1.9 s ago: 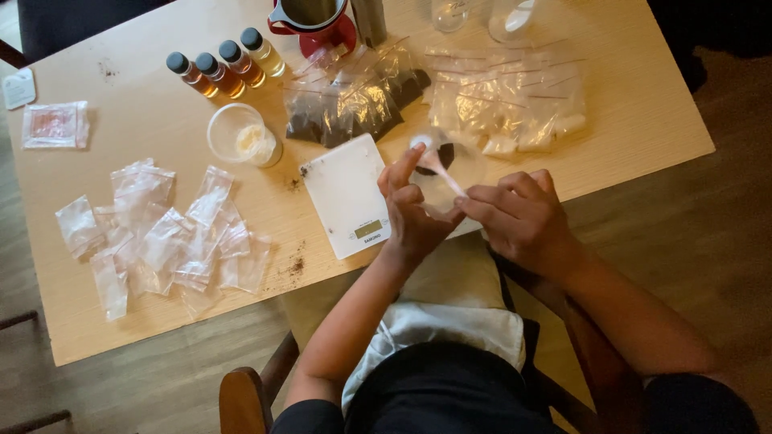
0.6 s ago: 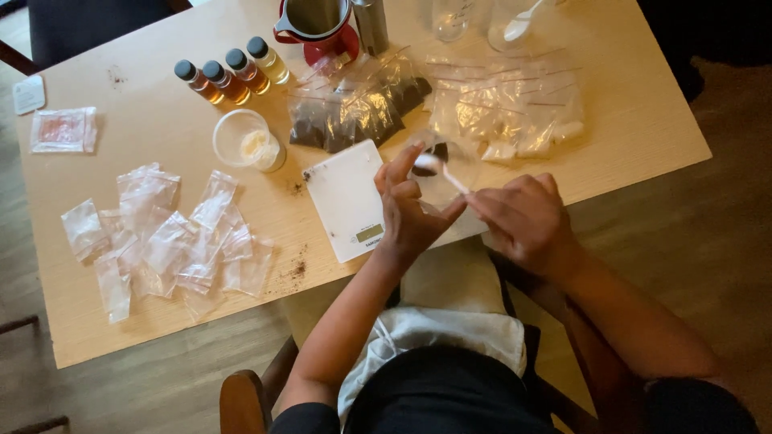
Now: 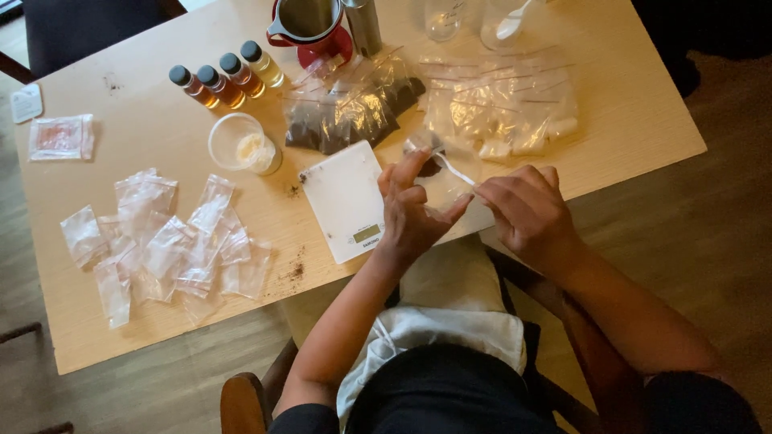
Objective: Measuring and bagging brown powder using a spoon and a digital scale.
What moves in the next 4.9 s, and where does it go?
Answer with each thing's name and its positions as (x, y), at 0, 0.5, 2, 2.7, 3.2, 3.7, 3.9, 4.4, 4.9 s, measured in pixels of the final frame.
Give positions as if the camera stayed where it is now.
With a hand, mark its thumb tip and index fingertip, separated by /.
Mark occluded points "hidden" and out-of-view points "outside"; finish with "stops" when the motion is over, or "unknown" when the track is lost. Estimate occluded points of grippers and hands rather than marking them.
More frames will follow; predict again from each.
white plastic spoon: (457, 172) (468, 170) (489, 163) (494, 164) (494, 165) (493, 163) (493, 163) (496, 164) (518, 155)
clear plastic cup of brown powder: (437, 172) (443, 177) (454, 181) stops
small zip bag with brown powder: hidden hidden (395, 187) (377, 201) (376, 202) (374, 202) (374, 202) (386, 198) hidden
left hand: (473, 197)/(428, 193) (481, 191)/(442, 188) (441, 190)/(405, 161) (357, 179)/(393, 180) (347, 176)/(390, 176) (350, 178)/(388, 177) (351, 179)/(388, 177) (387, 182)/(398, 176) (456, 205)/(428, 184)
right hand: (481, 195)/(476, 190) (501, 162)/(485, 170) (532, 137)/(514, 149) (537, 132)/(519, 148) (533, 133)/(516, 153) (533, 136)/(515, 153) (533, 136)/(516, 153) (540, 130)/(520, 149) (581, 127)/(557, 140)

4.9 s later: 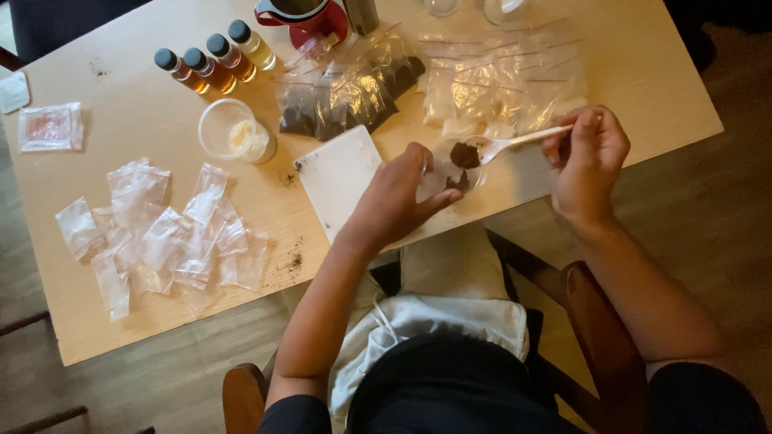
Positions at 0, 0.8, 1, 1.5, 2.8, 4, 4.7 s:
white plastic spoon: (521, 140) (508, 154) (507, 161) (484, 211) (465, 170) hidden hidden
clear plastic cup of brown powder: (456, 169) (460, 169) (461, 170) (460, 173) (439, 204) stops
small zip bag with brown powder: hidden hidden hidden hidden (313, 249) (351, 318) (352, 373)
left hand: (456, 195)/(427, 172) (475, 202)/(446, 175) (474, 206)/(448, 175) (480, 215)/(460, 179) (316, 227)/(317, 208) (324, 331)/(339, 313) (343, 362)/(342, 348)
right hand: (589, 110)/(563, 124) (572, 118)/(545, 137) (563, 126)/(541, 147) (518, 237)/(504, 231) (500, 146)/(512, 106) (370, 284)/(371, 276) (364, 361)/(368, 344)

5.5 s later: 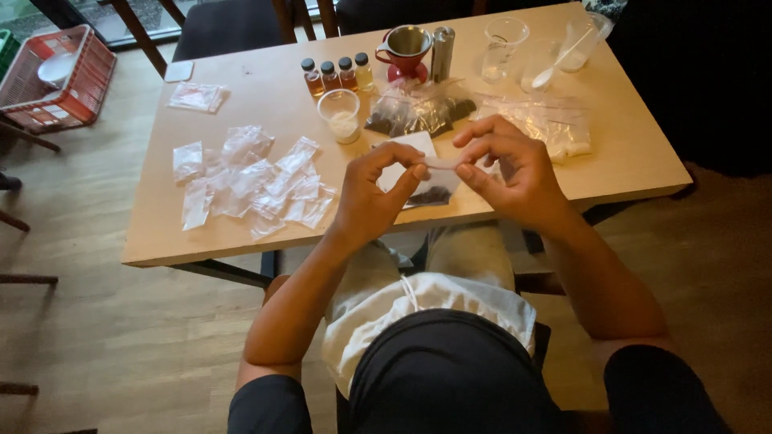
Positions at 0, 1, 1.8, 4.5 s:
left hand: (424, 165)/(426, 164) (430, 163)/(428, 160) (423, 159)/(426, 161) (206, 111)/(210, 131)
right hand: (456, 170)/(462, 169) (450, 164)/(458, 166) (445, 165)/(453, 171) (598, 166)/(605, 160)

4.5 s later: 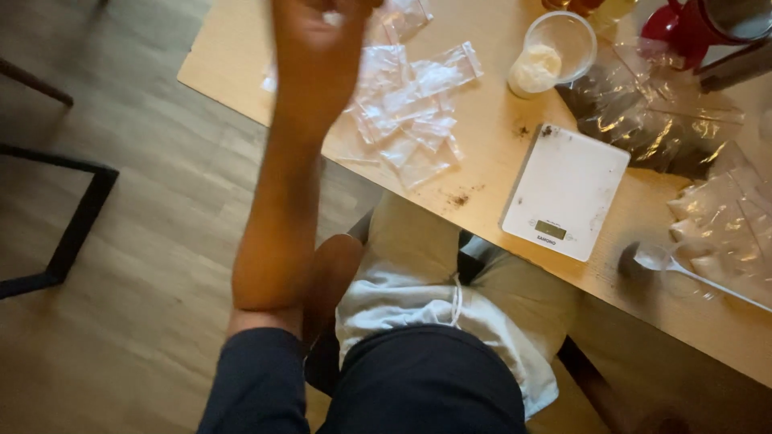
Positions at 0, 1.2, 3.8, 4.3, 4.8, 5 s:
small empty zip bag: hidden hidden (576, 181) (579, 192) (573, 200) (579, 195)
left hand: outside/(366, 12) (435, 118)/(433, 61) (588, 212)/(574, 165) (595, 223)/(580, 179) (591, 225)/(574, 194) (598, 225)/(575, 187)
right hand: (748, 297)/(763, 297) (687, 351)/(717, 351) unknown

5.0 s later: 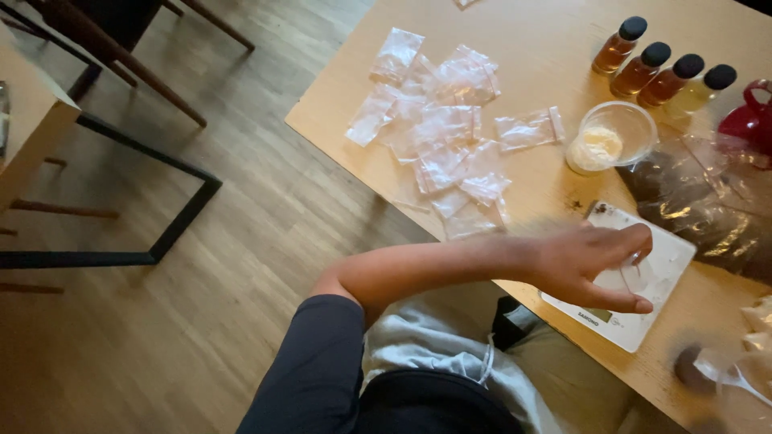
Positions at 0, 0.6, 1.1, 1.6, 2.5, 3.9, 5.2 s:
white plastic spoon: (738, 381) (738, 381) (752, 388) (752, 383) (754, 392) (766, 393) outside
clear plastic cup of brown powder: (714, 374) (714, 374) (714, 374) (728, 360) (705, 366) (726, 364) outside
small empty zip bag: (631, 275) (625, 303) (601, 302) (598, 298) (667, 358) (620, 342) (737, 368)
left hand: (645, 309)/(629, 266) (640, 340)/(642, 295) (612, 330)/(611, 291) (610, 327)/(610, 287) (676, 398)/(724, 343) (634, 379)/(637, 326) outside/(740, 349)
right hand: (719, 344)/(751, 341) outside outside (771, 375)/outside outside (769, 364)/outside outside

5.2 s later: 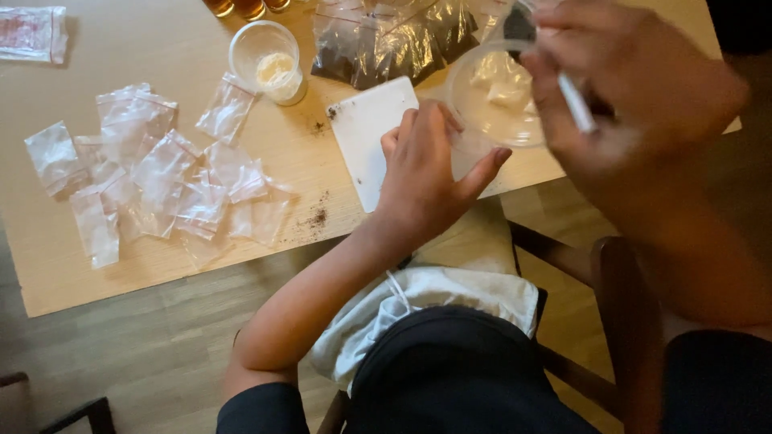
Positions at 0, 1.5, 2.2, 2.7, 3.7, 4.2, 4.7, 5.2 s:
white plastic spoon: (569, 94) (535, 168) (546, 182) (573, 163) (547, 141) (546, 111) (536, 115) (530, 118)
clear plastic cup of brown powder: (503, 87) (509, 148) (523, 153) (522, 150) (517, 147) (507, 111) (499, 124) (495, 128)
small empty zip bag: (464, 151) (458, 190) (479, 192) (483, 199) hidden hidden hidden (451, 156)
left hand: (504, 153)/(456, 136) (505, 170)/(498, 115) (511, 166)/(493, 153) (527, 157)/(504, 166) (526, 159)/(490, 143) (534, 143)/(486, 88) (517, 164)/(468, 92) (483, 155)/(441, 135)
right hand: (534, 38)/(531, 42) (549, 177)/(528, 166) (546, 190)/(540, 181) (583, 162)/(555, 167) (568, 139)/(544, 140) (589, 102)/(567, 107) (573, 103)/(554, 111) (571, 106)/(552, 113)

